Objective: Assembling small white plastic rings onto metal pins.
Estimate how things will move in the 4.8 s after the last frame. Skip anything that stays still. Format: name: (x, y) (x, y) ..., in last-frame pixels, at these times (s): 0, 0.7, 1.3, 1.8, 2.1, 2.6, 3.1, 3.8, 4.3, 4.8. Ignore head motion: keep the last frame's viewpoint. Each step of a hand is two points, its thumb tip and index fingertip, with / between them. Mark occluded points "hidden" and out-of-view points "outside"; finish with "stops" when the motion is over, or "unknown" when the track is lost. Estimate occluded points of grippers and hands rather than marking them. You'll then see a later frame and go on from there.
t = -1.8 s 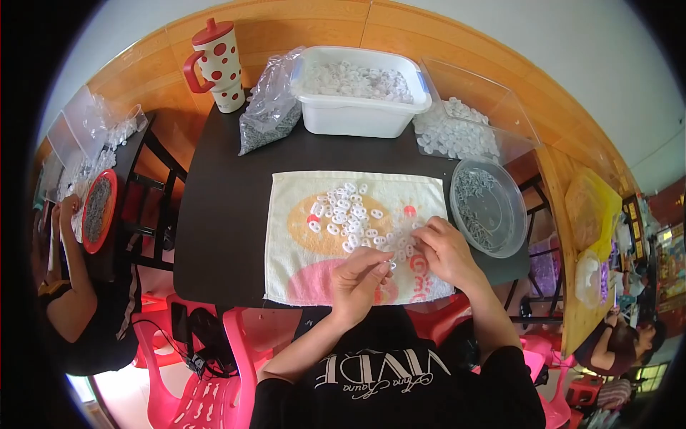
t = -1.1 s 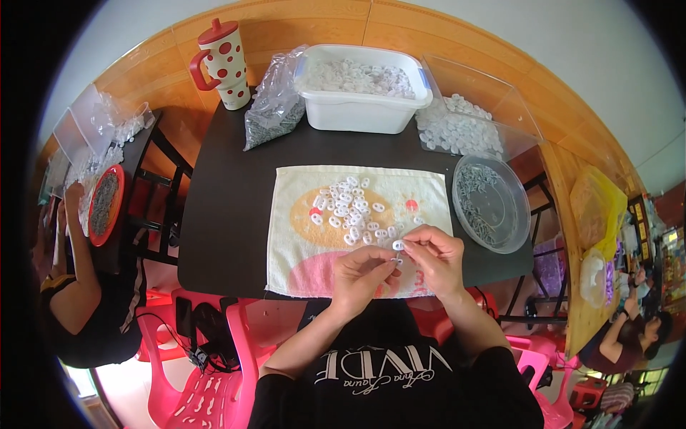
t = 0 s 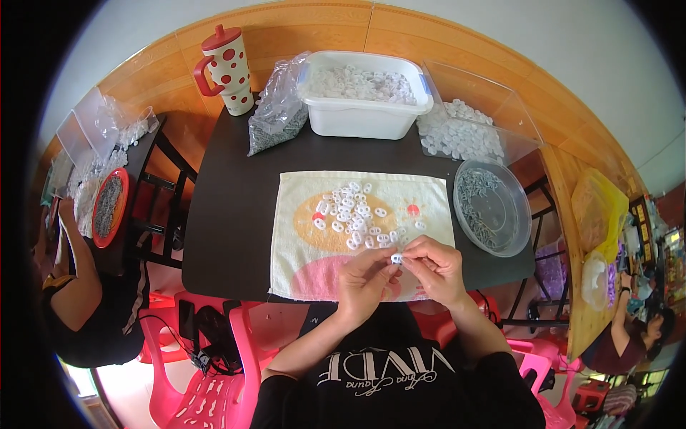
white oval two-hole plastic ring: (420, 225) (420, 225) (420, 225) (420, 225) (420, 225) (408, 218) (397, 211) hidden hidden (423, 224)
left hand: (391, 267)/(394, 250) (383, 275)/(393, 266) (378, 288)/(389, 279) (380, 288)/(386, 280) (384, 280)/(391, 264) (389, 283)/(392, 278) (390, 282)/(392, 278) (374, 268)/(382, 261) (379, 274)/(382, 255) (367, 281)/(381, 271)
right hand: (406, 261)/(404, 259) (407, 274)/(400, 270) (400, 298)/(404, 291) (398, 292)/(404, 288) (433, 242)/(435, 244) (418, 224)/(417, 221) (397, 216)/(397, 209) (410, 235)/(403, 227) (414, 236)/(412, 233) (422, 258)/(421, 251)

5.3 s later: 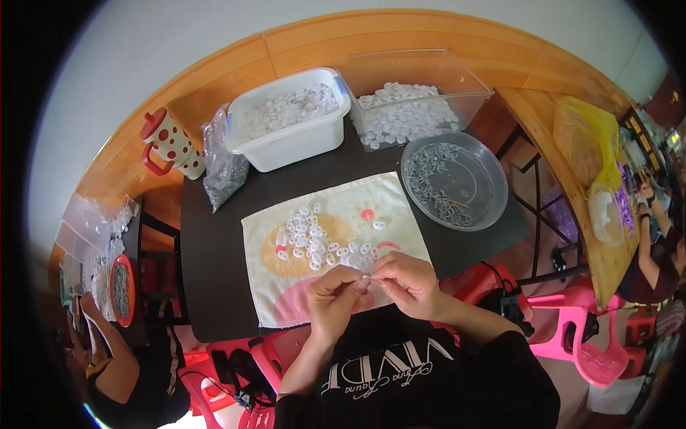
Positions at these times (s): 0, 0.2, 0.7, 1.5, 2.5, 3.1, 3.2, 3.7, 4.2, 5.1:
small metal pin: hidden hidden hidden (365, 267) (368, 279) (369, 281) (368, 282) hidden hidden hidden
left hand: (364, 283)/(365, 277) (366, 283)/(369, 280) (363, 282)/(360, 271) (360, 279)/(360, 268) (370, 286)/(358, 253) (369, 290)/(360, 259) (369, 290)/(361, 260) (368, 291)/(362, 266) (362, 283)/(356, 261) (341, 291)/(342, 279)
right hand: (382, 277)/(377, 275) (426, 229)/(422, 228) (447, 171)/(440, 165) (372, 271)/(372, 267) (374, 275)/(376, 277) (377, 280)/(379, 281) (376, 280)/(378, 282) (374, 288)/(375, 285) (375, 287)/(373, 283) (378, 277)/(374, 276)

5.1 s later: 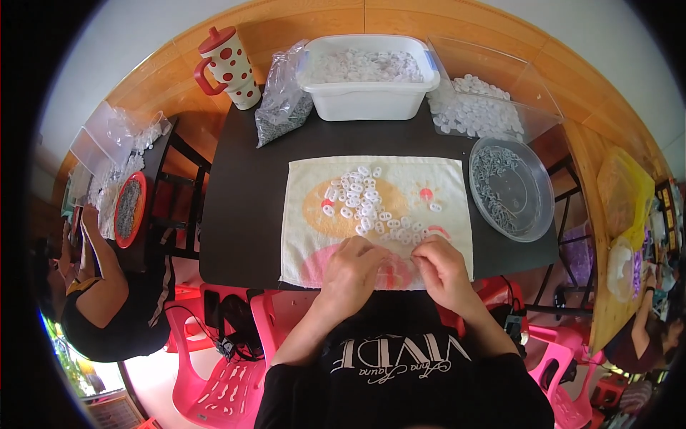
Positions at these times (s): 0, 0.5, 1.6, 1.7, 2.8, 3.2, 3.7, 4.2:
left hand: (378, 264)/(384, 252) (380, 250)/(384, 236) (399, 258)/(397, 240) (399, 258)/(397, 240) (394, 255)/(396, 243) (388, 256)/(398, 237) (381, 273)/(390, 264) (383, 274)/(391, 265)
right hand: (420, 260)/(417, 257) (408, 254)/(405, 254) (409, 248)/(411, 256) (409, 248)/(411, 256) (414, 249)/(413, 237) (413, 256)/(407, 250) (407, 275)/(407, 269) (404, 279)/(406, 274)

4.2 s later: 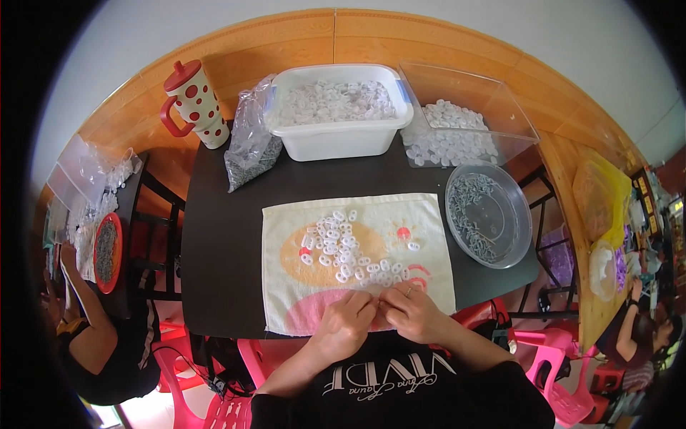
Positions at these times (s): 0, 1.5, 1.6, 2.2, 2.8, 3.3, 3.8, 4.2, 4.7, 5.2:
white oval two-hole plastic ring: hidden (383, 320) (382, 321) (378, 326) (493, 103) hidden hidden hidden hidden hidden
small metal pin: hidden hidden hidden hidden hidden hidden hidden hidden (477, 222) (414, 280)
left hand: (367, 315)/(374, 306) (371, 319)/(381, 307) (372, 320)/(382, 308) (378, 326)/(377, 317) (377, 321)/(378, 310) (379, 316)/(381, 307) (379, 293)/(381, 280) (380, 294)/(388, 286) (374, 285)/(383, 279) (374, 297)/(377, 287)
right hand: (389, 317)/(390, 312) (391, 313)/(389, 314) (391, 313)/(389, 315) (386, 324)/(386, 325) (504, 119)/(502, 123) (421, 250)/(409, 236) (411, 282)/(409, 278) (475, 236)/(476, 230) (482, 223)/(481, 220) (427, 280)/(422, 280)

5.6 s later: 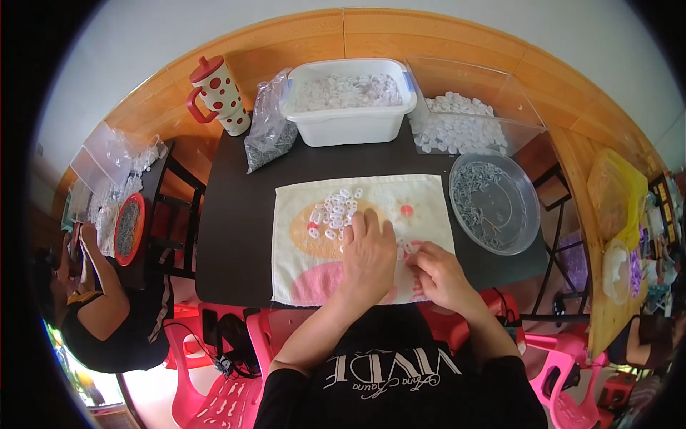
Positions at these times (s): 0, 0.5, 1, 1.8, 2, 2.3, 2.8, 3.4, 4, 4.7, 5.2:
small metal pin: (415, 257) (416, 257) (408, 252) (398, 244) (396, 242) (386, 248) (385, 254) (382, 254) hidden hidden hidden
small translucent plastic base: hidden (388, 229) (391, 224) (376, 239) (381, 242) (377, 246) (379, 248) (380, 250) (356, 245) (367, 255) (368, 258)
left hand: (386, 244)/(384, 234) (383, 233)/(384, 228) (383, 229)/(388, 221) (370, 243)/(375, 233) (375, 251)/(379, 235) (373, 256)/(376, 237) (375, 257)/(377, 241) (377, 259)/(377, 245) (353, 254)/(356, 241) (364, 259)/(364, 247) (364, 264)/(366, 249)
right hand: (421, 270)/(413, 264) (425, 260)/(421, 259) (414, 258)/(413, 255) (395, 240)/(396, 234) (400, 244)/(402, 233) (390, 252)/(394, 241) (390, 257)/(391, 246) (389, 258)/(386, 248) (404, 252)/(397, 246) (402, 268)/(398, 262) (405, 266)/(393, 257)

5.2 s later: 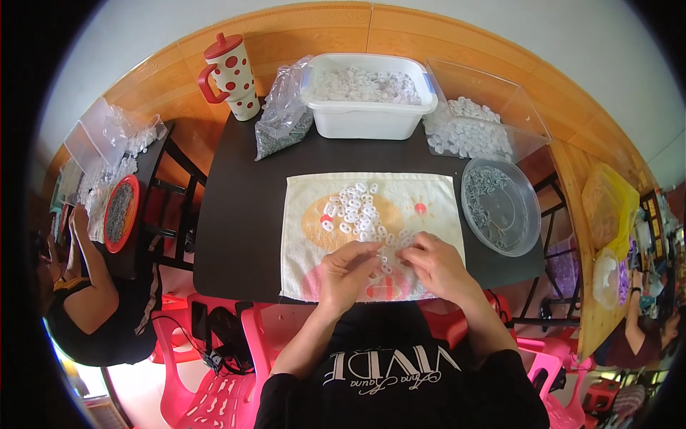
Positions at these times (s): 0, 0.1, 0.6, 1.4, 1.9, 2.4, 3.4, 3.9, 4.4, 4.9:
small translucent plastic base: (381, 254) (381, 254) (385, 260) (389, 264) (390, 266) (391, 267) (391, 261) (391, 258) hidden hidden
white oval two-hole plastic ring: hidden hidden (395, 250) (391, 255) (392, 257) (393, 257) (405, 251) (393, 248) (388, 259) (395, 269)
left hand: (376, 261)/(379, 245) (376, 262)/(379, 246) (384, 268)/(386, 243) (385, 269)/(387, 248) (384, 266)/(387, 249) (390, 274)/(392, 250) (355, 263)/(356, 252) (386, 269)/(388, 247) (387, 270)/(390, 249) (389, 281)/(393, 257)
right hand: (415, 264)/(403, 254) (414, 264)/(403, 255) (402, 252)/(400, 246) (398, 256)/(398, 255) (401, 258)/(400, 256) (401, 257)/(403, 256) (411, 252)/(412, 250) (400, 252)/(401, 246) (399, 258)/(398, 256) (401, 278)/(398, 261)

